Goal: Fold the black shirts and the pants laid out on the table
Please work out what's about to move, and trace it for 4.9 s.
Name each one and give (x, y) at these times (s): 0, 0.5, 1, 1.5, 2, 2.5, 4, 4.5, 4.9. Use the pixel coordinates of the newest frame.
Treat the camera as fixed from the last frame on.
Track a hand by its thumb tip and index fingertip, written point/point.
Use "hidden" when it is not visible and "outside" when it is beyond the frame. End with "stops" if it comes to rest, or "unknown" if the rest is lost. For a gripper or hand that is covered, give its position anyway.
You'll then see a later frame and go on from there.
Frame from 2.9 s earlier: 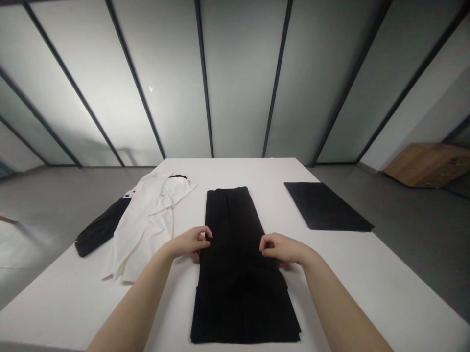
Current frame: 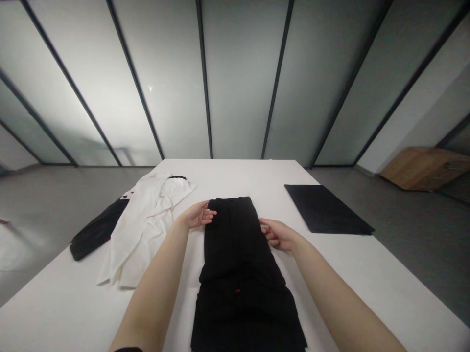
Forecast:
black pants: (239, 266) (239, 265) (236, 251) (237, 241) (238, 243) (238, 243) (237, 238) (237, 231) (236, 223)
left hand: (211, 201)/(210, 208) (212, 202)/(214, 202) (213, 185)/(210, 186) (228, 188)/(226, 182) (234, 205)/(226, 197) (240, 229)/(233, 216) (240, 333)/(235, 307) (220, 268)/(230, 264) (218, 235)/(217, 230)
right hand: (258, 219)/(260, 225) (247, 202)/(245, 203) (251, 189)/(252, 187) (240, 189)/(237, 183) (237, 206)/(237, 198) (245, 227)/(239, 217) (266, 318)/(256, 306) (262, 280)/(247, 261) (266, 239)/(262, 231)

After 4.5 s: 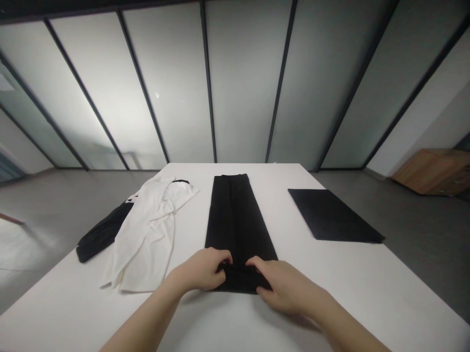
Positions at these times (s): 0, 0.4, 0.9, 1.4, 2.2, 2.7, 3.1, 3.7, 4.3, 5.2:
black pants: (238, 237) (238, 228) (237, 223) (237, 236) (237, 240) (237, 241) (237, 242) (240, 278) (240, 264) (238, 259)
left hand: (219, 274)/(230, 271) (218, 241)/(217, 235) (217, 235)/(216, 234) (214, 281)/(219, 269) (218, 228)/(219, 227) (219, 243)/(217, 246) (222, 258)/(226, 252) unknown
right hand: (262, 289)/(247, 269) (267, 246)/(264, 237) (266, 241)/(264, 229) (273, 281)/(260, 260) (266, 233)/(262, 232) (261, 252)/(256, 248) (259, 255)/(253, 247) (273, 298)/(267, 297) (270, 230)/(266, 227) (253, 224)/(258, 220)

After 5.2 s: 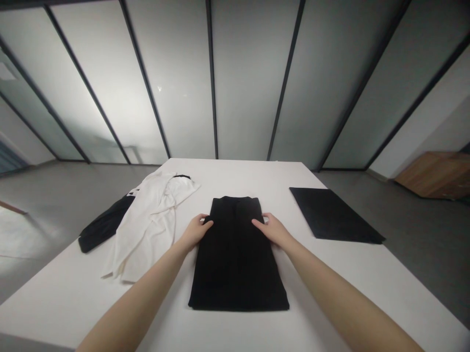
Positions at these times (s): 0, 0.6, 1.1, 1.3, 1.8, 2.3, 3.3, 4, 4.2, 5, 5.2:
black pants: (238, 254) (240, 239) (240, 239) (239, 239) (239, 239) (239, 238) (234, 206) (246, 184) (247, 192) (238, 197) (238, 199)
left hand: (215, 222)/(212, 217) (219, 199)/(214, 192) (222, 203)/(215, 199) (222, 204)/(216, 208) (214, 196)/(221, 204) (214, 191)/(217, 198) (223, 207)/(219, 205) (196, 165)/(213, 174) (188, 158)/(218, 166) (220, 197)/(216, 198) (222, 203)/(213, 200)
right hand: (254, 221)/(259, 217) (258, 198)/(261, 194) (254, 205)/(258, 200) (253, 207)/(257, 211) (263, 199)/(259, 207) (263, 197)/(253, 199) (249, 214)/(248, 210) (288, 172)/(269, 179) (304, 164)/(273, 176) (254, 202)/(254, 200) (254, 209)/(255, 202)

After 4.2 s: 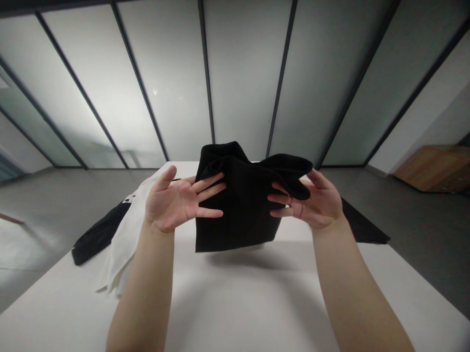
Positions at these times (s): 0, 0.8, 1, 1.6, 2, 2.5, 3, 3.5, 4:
black pants: (244, 198) (237, 201) (237, 202) (238, 229) (238, 229) (239, 231) (248, 263) (248, 262) (247, 251)
left hand: (179, 164)/(212, 171) (218, 201)/(213, 202) (220, 207)/(211, 204) (216, 217)/(208, 213) (220, 216)/(214, 217) (220, 218)/(212, 209) (215, 215)/(208, 211) (216, 213)/(210, 205) (219, 209)/(213, 202)
right hand: (303, 166)/(270, 179) (253, 205)/(253, 203) (253, 212)/(254, 205) (264, 214)/(267, 213) (253, 220)/(259, 213) (255, 228)/(254, 212) (262, 214)/(266, 214) (254, 207)/(255, 210) (256, 204)/(261, 193)

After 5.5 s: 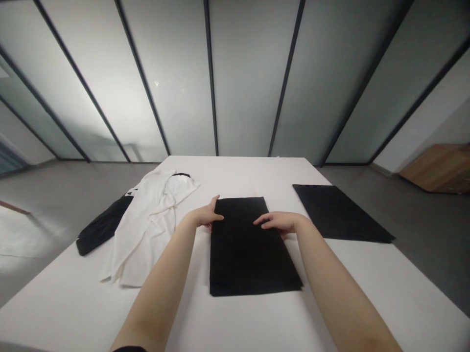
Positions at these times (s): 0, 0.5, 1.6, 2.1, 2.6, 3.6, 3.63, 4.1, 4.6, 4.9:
black pants: (249, 245) (249, 245) (248, 245) (248, 244) (248, 243) (237, 207) stops
left hand: (225, 220)/(217, 200) (219, 204)/(219, 196) (219, 201)/(217, 206) (223, 203)/(220, 205) (221, 204)/(218, 205) (216, 213)/(211, 204) (216, 213)/(211, 204) (219, 214)/(211, 207) (213, 208)/(210, 201) (209, 205)/(212, 203)
right hand: (262, 230)/(255, 224) (260, 206)/(258, 200) (257, 205)/(259, 202) (258, 209)/(259, 196) (260, 211)/(256, 206) (259, 217)/(262, 205) (259, 218)/(264, 206) (257, 217)/(265, 222) (258, 208)/(258, 213) (263, 202)/(255, 204)

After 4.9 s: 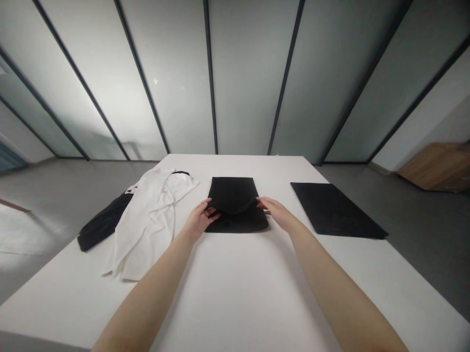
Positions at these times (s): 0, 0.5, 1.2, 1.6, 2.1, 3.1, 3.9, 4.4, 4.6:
left hand: (207, 202)/(210, 201) (213, 212)/(213, 199) (244, 214)/(243, 211) (249, 219)/(245, 214) (236, 188)/(237, 190) (212, 226)/(210, 211) (215, 232)/(218, 219) (214, 230)/(216, 224) (208, 229)/(216, 221)
right hand: (260, 200)/(253, 201) (253, 209)/(253, 206) (256, 212)/(256, 210) (253, 212)/(252, 207) (241, 221)/(236, 222) (257, 215)/(255, 210) (254, 207)/(250, 203) (242, 216)/(245, 207) (254, 215)/(258, 206)

